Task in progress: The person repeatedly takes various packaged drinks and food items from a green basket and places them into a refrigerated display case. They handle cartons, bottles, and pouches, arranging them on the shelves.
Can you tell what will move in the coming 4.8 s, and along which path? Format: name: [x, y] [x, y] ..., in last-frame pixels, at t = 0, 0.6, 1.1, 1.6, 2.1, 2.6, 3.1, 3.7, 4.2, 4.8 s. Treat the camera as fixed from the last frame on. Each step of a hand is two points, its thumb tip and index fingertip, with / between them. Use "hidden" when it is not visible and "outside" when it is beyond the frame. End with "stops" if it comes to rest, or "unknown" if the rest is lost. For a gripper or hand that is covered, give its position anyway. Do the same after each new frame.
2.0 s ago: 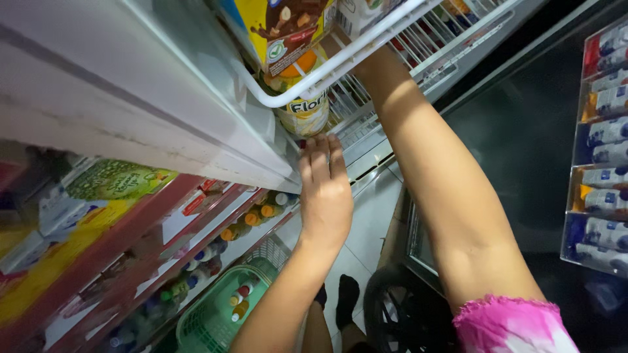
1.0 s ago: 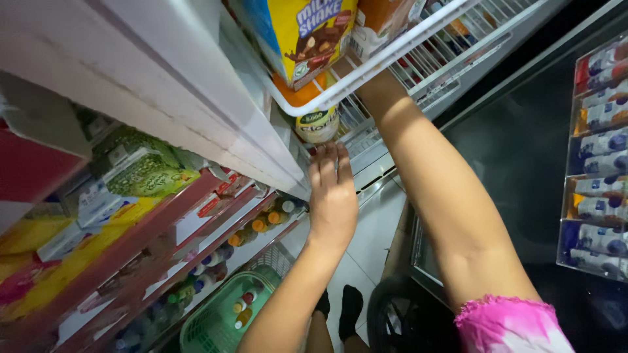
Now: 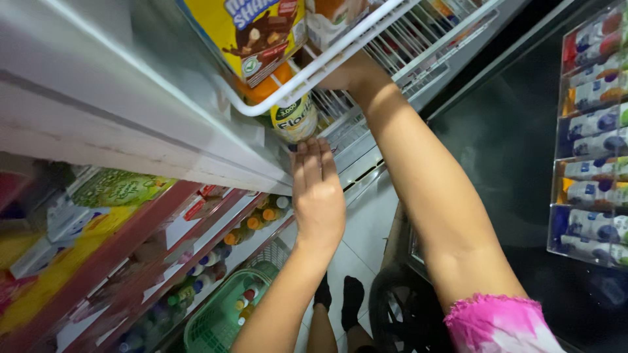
left hand: [325, 171]/[320, 141] [355, 156]/[304, 125] [355, 168]/[299, 139] [352, 195]/[299, 169] [220, 313]/[180, 307] outside outside outside outside outside
right hand: [286, 70]/[277, 42] [302, 73]/[289, 64] [329, 106]/[320, 70] [297, 112]/[318, 42] [300, 248]/[314, 268] [196, 305]/[230, 316] outside outside outside outside

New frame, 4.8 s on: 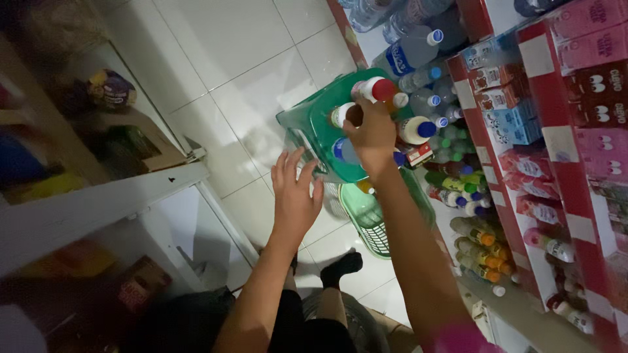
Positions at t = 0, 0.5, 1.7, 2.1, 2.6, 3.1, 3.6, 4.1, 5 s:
Nutriboost bottle with blue cap: [395, 159] [395, 159] [390, 171] [378, 194] [366, 203] [384, 223] [477, 321] outside outside
Nutriboost bottle with blue cap: [415, 130] [415, 130] [415, 130] [415, 130] [410, 126] [508, 142] outside outside outside
Milku bottle with brown cap: [345, 116] [328, 155] [351, 121] [351, 121] [351, 121] [351, 121] [351, 121] [351, 121] hidden
left hand: [318, 181]/[315, 161] [324, 171]/[309, 138] [341, 138]/[329, 108] [390, 209]/[370, 177] [381, 216]/[361, 188] [400, 236]/[377, 200] outside/[466, 283] outside outside
right hand: [346, 119]/[355, 96] [324, 170]/[333, 142] [397, 184]/[403, 167] [397, 199]/[408, 174] [392, 125]/[417, 113] [491, 146]/[551, 129] outside outside outside

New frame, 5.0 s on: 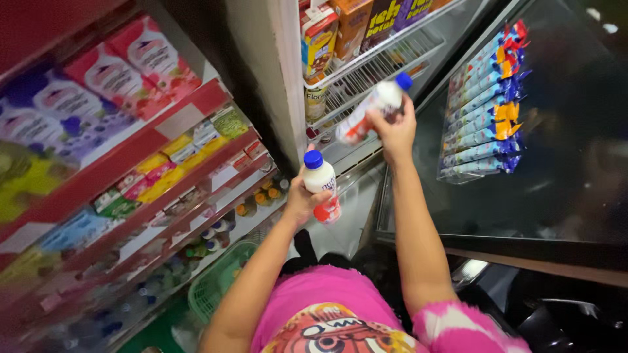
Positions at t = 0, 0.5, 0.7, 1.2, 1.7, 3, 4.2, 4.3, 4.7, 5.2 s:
Nutriboost bottle with blue cap: [320, 186] [327, 150] [331, 142] [340, 134] [343, 129] [356, 82] [346, 87] [342, 85] hidden hidden
Nutriboost bottle with blue cap: [373, 109] [359, 74] [361, 68] hidden hidden hidden hidden hidden hidden hidden
left hand: [330, 195]/[322, 165] [341, 156]/[323, 123] [346, 149]/[330, 120] [357, 143]/[338, 115] [360, 138]/[341, 115] [346, 128]/[342, 108] [349, 122]/[344, 104] [346, 125]/[343, 106] [262, 159]/[253, 145] outside
right hand: [369, 110]/[392, 89] [358, 75]/[376, 50] [346, 72]/[357, 53] [332, 66]/[341, 52] [335, 72]/[339, 57] [361, 76]/[370, 55] [346, 87]/[353, 67] [350, 88]/[359, 65] [296, 132]/[303, 126] [133, 254]/[128, 244]

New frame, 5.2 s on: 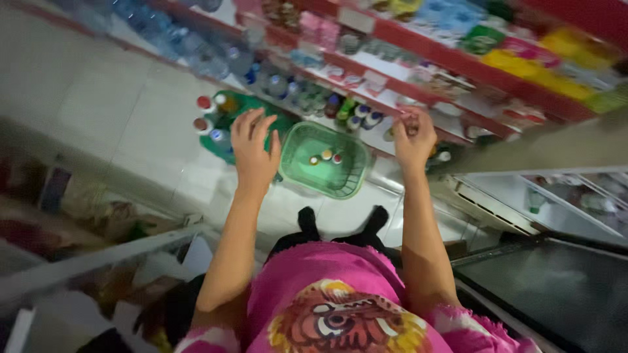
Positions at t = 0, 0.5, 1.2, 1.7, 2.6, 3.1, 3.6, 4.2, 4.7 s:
Milku bottle with brown cap: [203, 126] [203, 126] [203, 126] [240, 118] [217, 131] [293, 166] [381, 227] [458, 243] [498, 202]
Milku bottle with red cap: [206, 104] [206, 104] [206, 104] [212, 82] [191, 75] [264, 104] [414, 186] [559, 215] [574, 173]
left hand: [274, 131]/[274, 117] [217, 149]/[207, 135] [236, 131]/[219, 110] [245, 129]/[233, 105] [228, 146]/[219, 121] [294, 186]/[296, 152] [381, 250]/[396, 217] [448, 267]/[477, 243] [489, 221]/[509, 203]
right hand: [398, 120]/[405, 111] [315, 110]/[318, 97] [264, 104]/[260, 82] [241, 103]/[234, 83] [239, 97]/[240, 74] [304, 111]/[312, 101] [426, 200]/[444, 172] [534, 226]/[526, 201] [574, 195]/[574, 193]

